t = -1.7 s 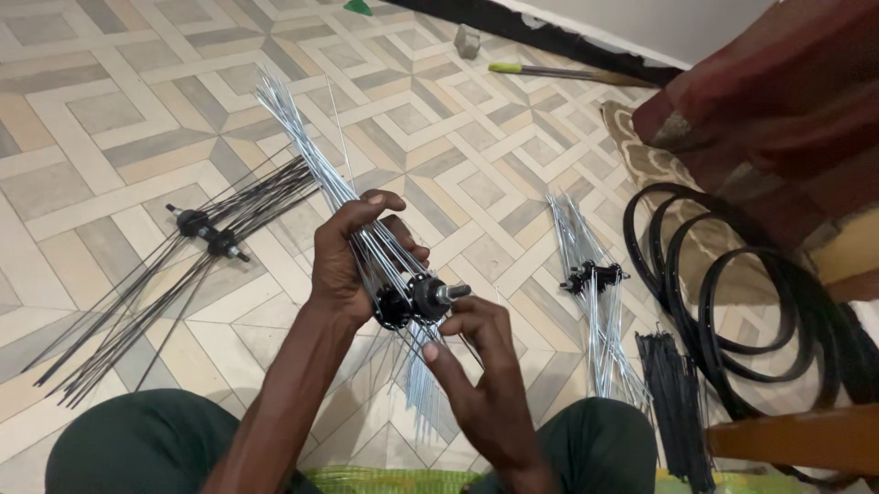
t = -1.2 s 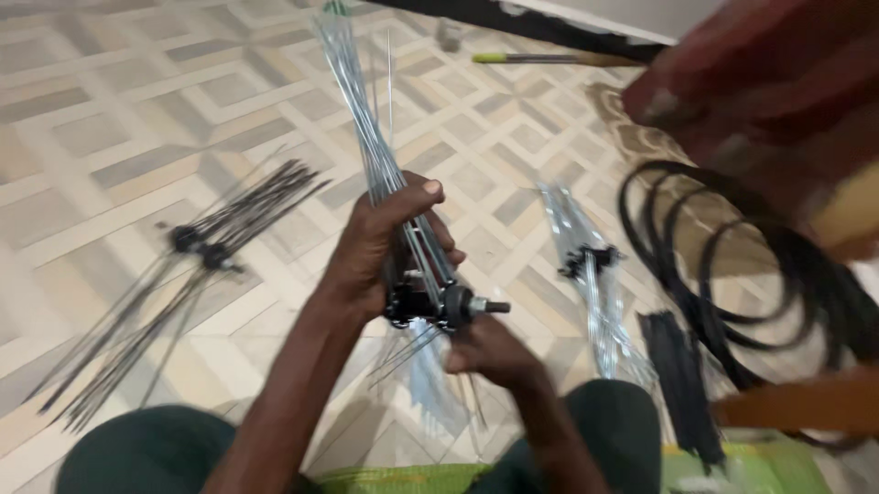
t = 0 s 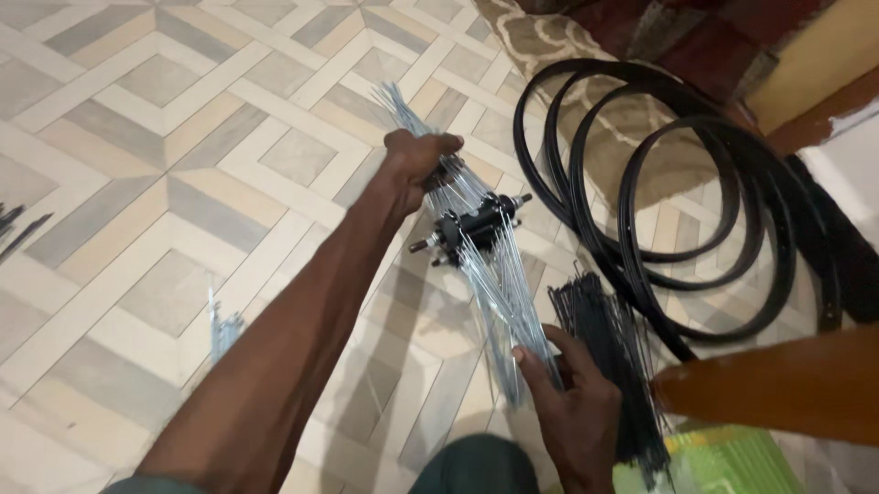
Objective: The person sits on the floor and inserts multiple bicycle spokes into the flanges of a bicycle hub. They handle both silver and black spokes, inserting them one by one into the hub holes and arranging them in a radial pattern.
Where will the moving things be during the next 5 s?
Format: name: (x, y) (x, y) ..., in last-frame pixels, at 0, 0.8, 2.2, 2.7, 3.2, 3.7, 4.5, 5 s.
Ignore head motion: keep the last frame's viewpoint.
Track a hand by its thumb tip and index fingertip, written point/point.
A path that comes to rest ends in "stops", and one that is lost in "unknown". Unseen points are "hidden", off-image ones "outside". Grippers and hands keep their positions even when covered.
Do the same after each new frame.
black hub with silver spokes: (471, 224) (469, 227) (643, 264) stops
single silver spoke: hidden hidden (411, 245) (381, 250) (390, 269) (470, 311) hidden hidden
left hand: (461, 137)/(447, 148) (438, 170)/(432, 182) (452, 264)/(447, 260) (395, 279)/(389, 279) (379, 324)/(373, 322) (437, 331)/(447, 326) (337, 232)/(297, 190) (273, 287)/(219, 243)
right hand: (523, 352)/(545, 332) (500, 361)/(525, 338) (533, 373)/(536, 350) (516, 378)/(513, 360) (495, 369)/(491, 352) (514, 353)/(532, 317) (489, 362)/(502, 336) (509, 359)/(513, 335)

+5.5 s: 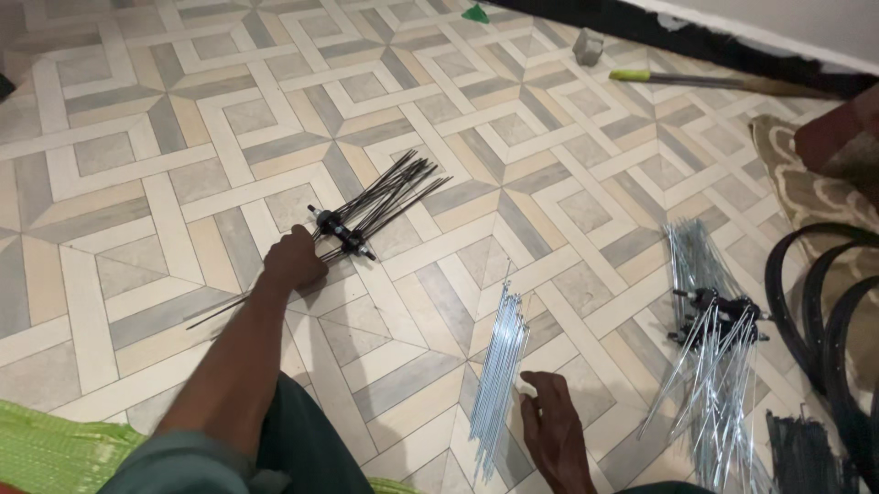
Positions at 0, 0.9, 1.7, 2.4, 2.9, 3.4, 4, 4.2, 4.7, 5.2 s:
black hub with black spokes: (341, 232) (393, 197) (557, 343) (557, 331) (524, 309) (523, 308) (502, 275) (506, 271) (480, 279) (470, 281)
left hand: (322, 266)/(300, 244) (349, 238)/(363, 193) (505, 294)/(535, 283) (485, 325)/(452, 262) (468, 373)/(533, 362) (477, 246)/(525, 265) (529, 172)/(513, 209) (536, 162)/(518, 197) (508, 168)/(493, 196) (494, 171)/(473, 208)
right hand: (528, 399)/(526, 377) (535, 410)/(567, 373) outside/(506, 435) (538, 493)/(551, 451) (510, 466)/(519, 426) (510, 460)/(516, 417) (490, 418)/(481, 392) (496, 411)/(494, 374) (484, 374)/(518, 339) (487, 345)/(503, 319)

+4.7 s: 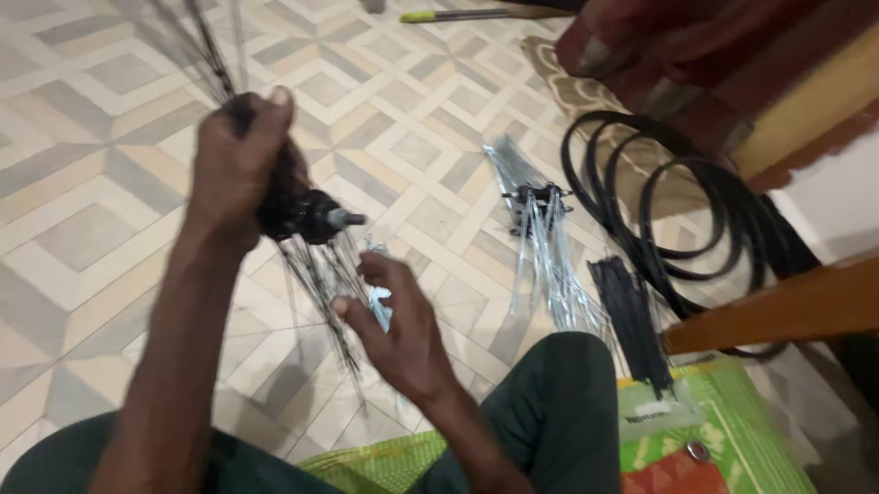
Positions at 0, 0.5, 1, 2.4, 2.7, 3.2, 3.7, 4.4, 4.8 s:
black hub with black spokes: (301, 217) (292, 222) (289, 220) (285, 243) (295, 234) (297, 234) (276, 213) (309, 228) (302, 229)
left hand: (283, 95)/(281, 131) (268, 101)/(264, 147) (245, 101)/(248, 144) (281, 139)/(285, 165) (265, 130)/(278, 159) (238, 115)/(249, 159) (158, 97)/(208, 152) (213, 106)/(245, 156) (215, 106)/(239, 152)
right hand: (339, 302)/(362, 261) (334, 277)/(342, 250) (339, 303)/(350, 293) (356, 199)/(371, 141) (309, 249)/(361, 177) (293, 292)/(354, 224) (458, 302)/(406, 314) (333, 251)/(361, 189) (346, 256)/(373, 202)

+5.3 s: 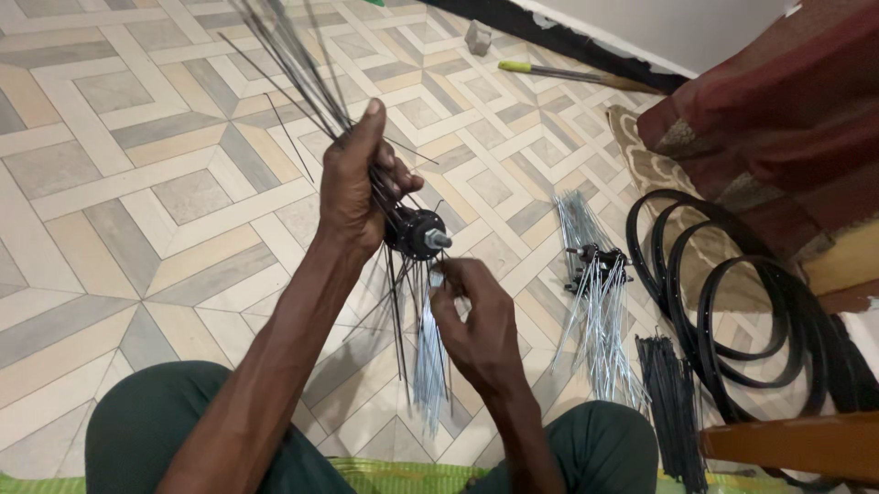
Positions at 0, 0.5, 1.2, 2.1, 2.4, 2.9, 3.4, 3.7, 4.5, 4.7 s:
black hub with black spokes: (415, 233) (403, 224) (400, 236) (416, 258) (415, 245) (402, 236) (417, 252) stops
left hand: (370, 107)/(379, 158) (335, 105)/(343, 152) (362, 111)/(365, 160) (392, 130)/(444, 158) (376, 123)/(411, 152) (365, 111)/(383, 151) (405, 127)/(413, 169) (402, 128)/(416, 168) (387, 129)/(398, 169) (389, 130)/(400, 170)
right hand: (434, 289)/(439, 265) (452, 297)/(453, 281) (419, 256)/(427, 238) (451, 175)/(435, 128) (448, 207)/(451, 169) (466, 340)/(466, 297) (578, 203)/(560, 206) (555, 192)/(552, 174) (474, 228)/(494, 216) (455, 233)/(456, 225)

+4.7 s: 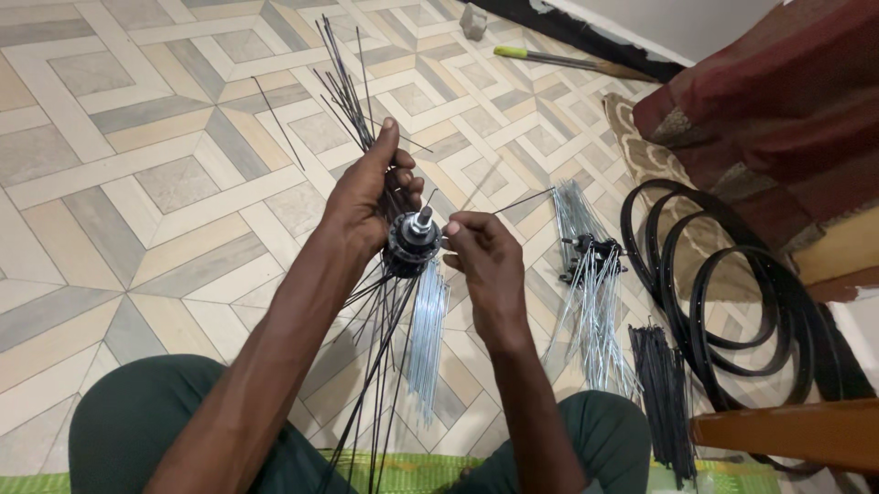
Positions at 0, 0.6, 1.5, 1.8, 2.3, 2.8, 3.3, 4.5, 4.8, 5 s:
black hub with black spokes: (413, 243) (414, 240) (416, 239) (402, 240) (416, 232) (403, 220) (404, 229) (411, 225) (399, 219) (405, 224)
left hand: (388, 119)/(399, 160) (382, 121)/(397, 161) (387, 122)/(400, 160) (384, 119)/(393, 157) (371, 122)/(389, 158) (341, 104)/(364, 143) (354, 94)/(375, 136) (310, 102)/(363, 145) (309, 89)/(356, 140) (333, 94)/(363, 138)
right hand: (455, 225)/(456, 218) (446, 228)/(453, 221) (495, 201)/(495, 190) (477, 206)/(473, 193) (454, 198)/(445, 189) (444, 290)/(451, 257) (596, 281)/(542, 266) (394, 257)/(422, 228) (429, 280)/(431, 256) (457, 270)/(468, 246)

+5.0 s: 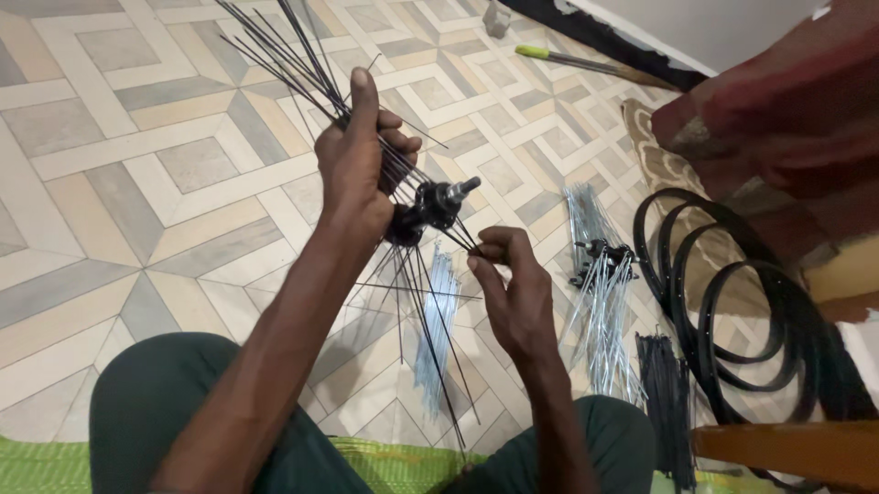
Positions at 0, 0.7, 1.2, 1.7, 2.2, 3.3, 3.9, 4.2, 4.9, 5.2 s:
black hub with black spokes: (423, 213) (438, 216) (457, 212) (453, 211) (444, 201) (452, 205) (440, 192) (445, 205) (447, 213) (448, 215)
left hand: (361, 76)/(387, 123) (367, 88)/(398, 129) (379, 87)/(410, 133) (364, 89)/(397, 133) (354, 84)/(387, 129) (357, 91)/(389, 131) (331, 81)/(373, 125) (341, 82)/(375, 131) (359, 92)/(391, 135) (361, 90)/(391, 137)
right hand: (472, 262)/(484, 239) (466, 347)/(413, 315) (573, 237)/(575, 220) (481, 252)/(511, 221) (480, 346)/(461, 327) (524, 246)/(551, 212) (471, 385)/(459, 374) (479, 331)/(490, 297) (450, 291)/(434, 268) (432, 284)/(438, 260)

